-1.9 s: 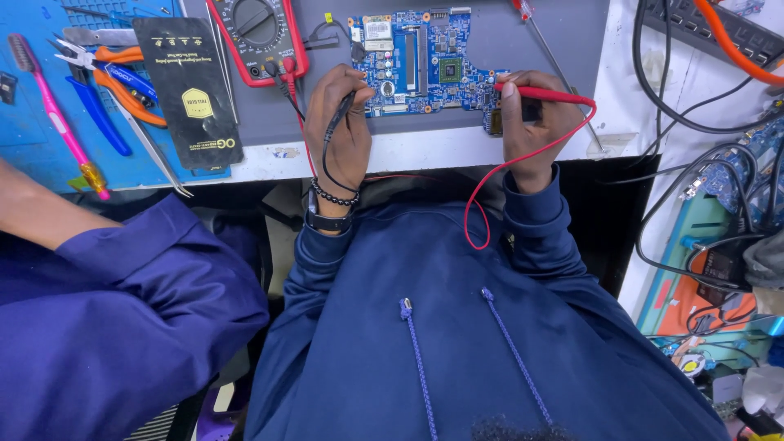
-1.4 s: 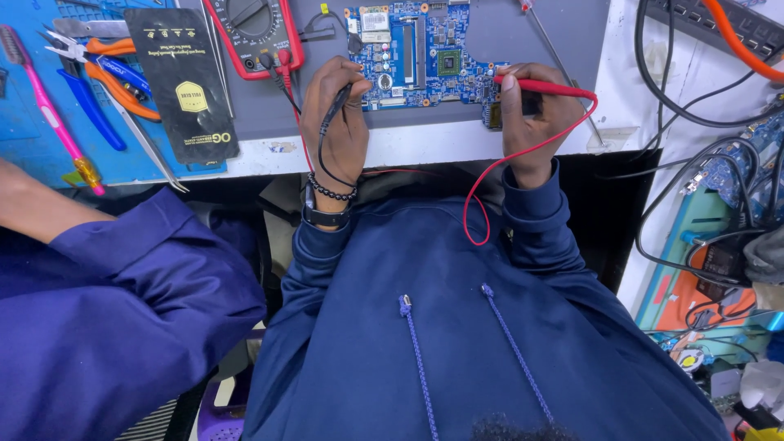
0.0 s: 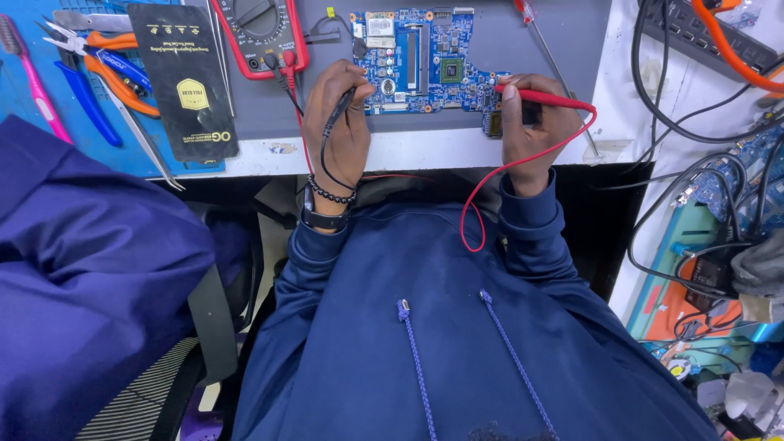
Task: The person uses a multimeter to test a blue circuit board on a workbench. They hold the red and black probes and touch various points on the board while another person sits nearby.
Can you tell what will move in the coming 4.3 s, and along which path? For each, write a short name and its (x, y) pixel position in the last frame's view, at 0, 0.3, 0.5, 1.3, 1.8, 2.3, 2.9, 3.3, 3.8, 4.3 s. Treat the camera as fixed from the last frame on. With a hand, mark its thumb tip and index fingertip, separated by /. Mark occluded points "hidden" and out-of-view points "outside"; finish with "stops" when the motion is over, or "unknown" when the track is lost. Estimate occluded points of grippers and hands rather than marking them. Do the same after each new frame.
red multimeter probe: (543, 98) (542, 97) (543, 98) (519, 109) (521, 102) (518, 103) (517, 107) (513, 106) (518, 109) (517, 111)
right hand: (511, 84)/(512, 83) (511, 84)/(512, 83) (511, 85)/(512, 83) (485, 95)/(490, 95) (489, 90)/(491, 89) (488, 91)/(491, 87) (485, 96)/(488, 90) (480, 97)/(483, 90) (485, 98)/(488, 97) (484, 100)/(486, 98)

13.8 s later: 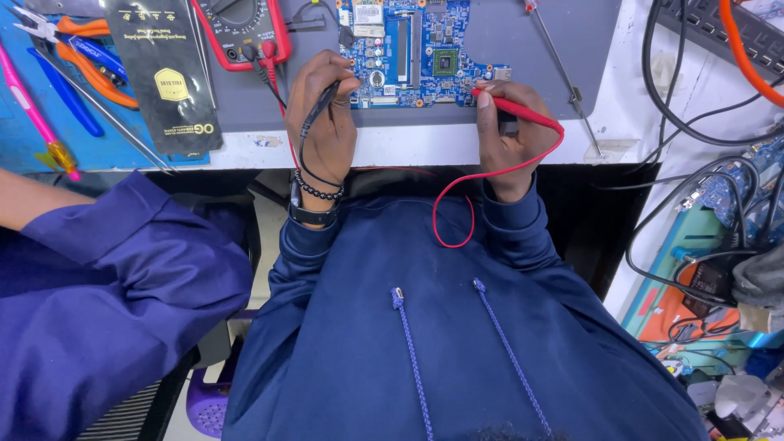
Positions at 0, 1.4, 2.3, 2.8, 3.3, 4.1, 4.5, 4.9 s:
red multimeter probe: (517, 109) (526, 113) (485, 144) stops
black multimeter probe: (318, 108) (324, 110) (319, 109) (327, 116) stops
right hand: (485, 91)/(487, 90) (496, 85)/(505, 89) (468, 112)/(481, 124) stops

